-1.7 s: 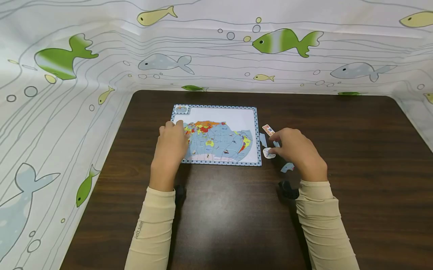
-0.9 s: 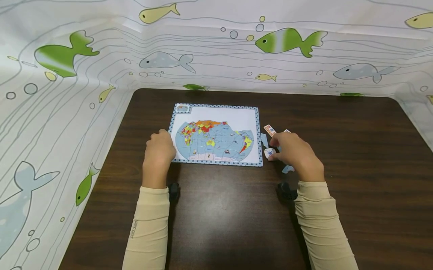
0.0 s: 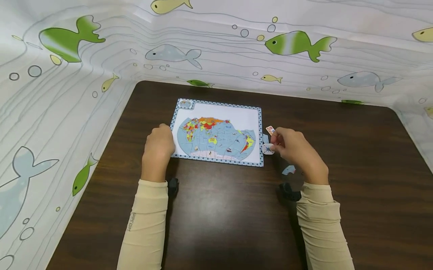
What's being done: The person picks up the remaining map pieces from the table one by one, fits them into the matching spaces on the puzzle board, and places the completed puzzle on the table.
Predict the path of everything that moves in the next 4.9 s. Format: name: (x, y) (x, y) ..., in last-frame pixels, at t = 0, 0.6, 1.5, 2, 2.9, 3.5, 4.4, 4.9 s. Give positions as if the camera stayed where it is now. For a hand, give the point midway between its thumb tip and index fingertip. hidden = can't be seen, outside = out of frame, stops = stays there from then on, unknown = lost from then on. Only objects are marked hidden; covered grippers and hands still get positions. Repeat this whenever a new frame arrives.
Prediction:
round white compass puzzle piece: (268, 149) (260, 144) (253, 122) (249, 116) stops
right hand: (270, 147) (263, 142) (256, 118) (252, 114) (250, 114) (265, 112) (272, 125) (273, 132)

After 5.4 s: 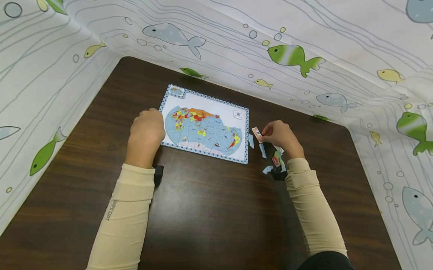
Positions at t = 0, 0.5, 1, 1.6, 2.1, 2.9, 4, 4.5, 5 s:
orange-lettered title strip puzzle piece: (258, 135) (257, 135) (256, 134) (260, 128) (256, 122) (243, 112) (227, 107) stops
right hand: (259, 138) (259, 138) (257, 137) (261, 129) (257, 124) (244, 114) (228, 107) stops

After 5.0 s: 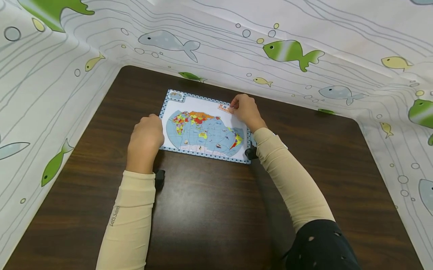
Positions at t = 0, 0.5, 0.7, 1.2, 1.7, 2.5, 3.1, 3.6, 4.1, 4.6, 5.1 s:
right hand: (228, 107) (233, 108) (235, 110) (246, 113) (261, 119) (272, 132) (277, 138) (280, 143) stops

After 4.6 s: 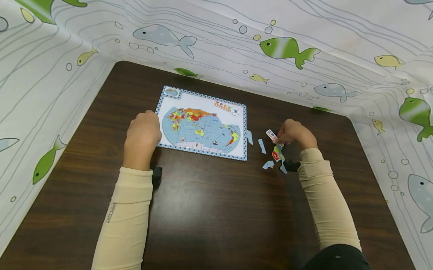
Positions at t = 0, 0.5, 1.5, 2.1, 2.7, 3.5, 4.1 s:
blue-and-red-lettered title strip puzzle piece: (273, 137) (273, 136) (270, 132) (265, 128) (262, 126) (252, 120) (248, 120)
right hand: (275, 142) (275, 140) (270, 133) (265, 130) (262, 127) (253, 121) (250, 120)

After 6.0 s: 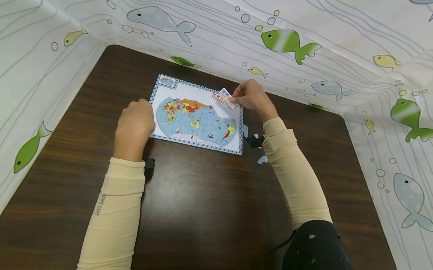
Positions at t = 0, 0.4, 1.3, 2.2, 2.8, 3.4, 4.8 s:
blue-and-red-lettered title strip puzzle piece: (228, 98) (221, 98) (206, 95) (198, 91) (197, 91) (199, 91) (201, 92)
right hand: (229, 99) (221, 98) (206, 94) (199, 90) (197, 89) (204, 88) (234, 93)

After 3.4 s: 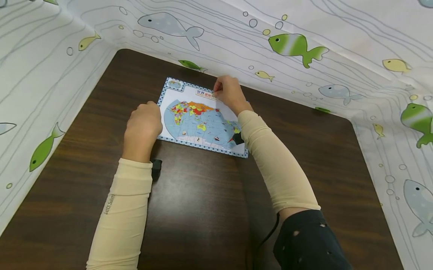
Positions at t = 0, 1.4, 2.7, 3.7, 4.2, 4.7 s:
right hand: (211, 91) (240, 96) (252, 125) (250, 132) (252, 129) (252, 126)

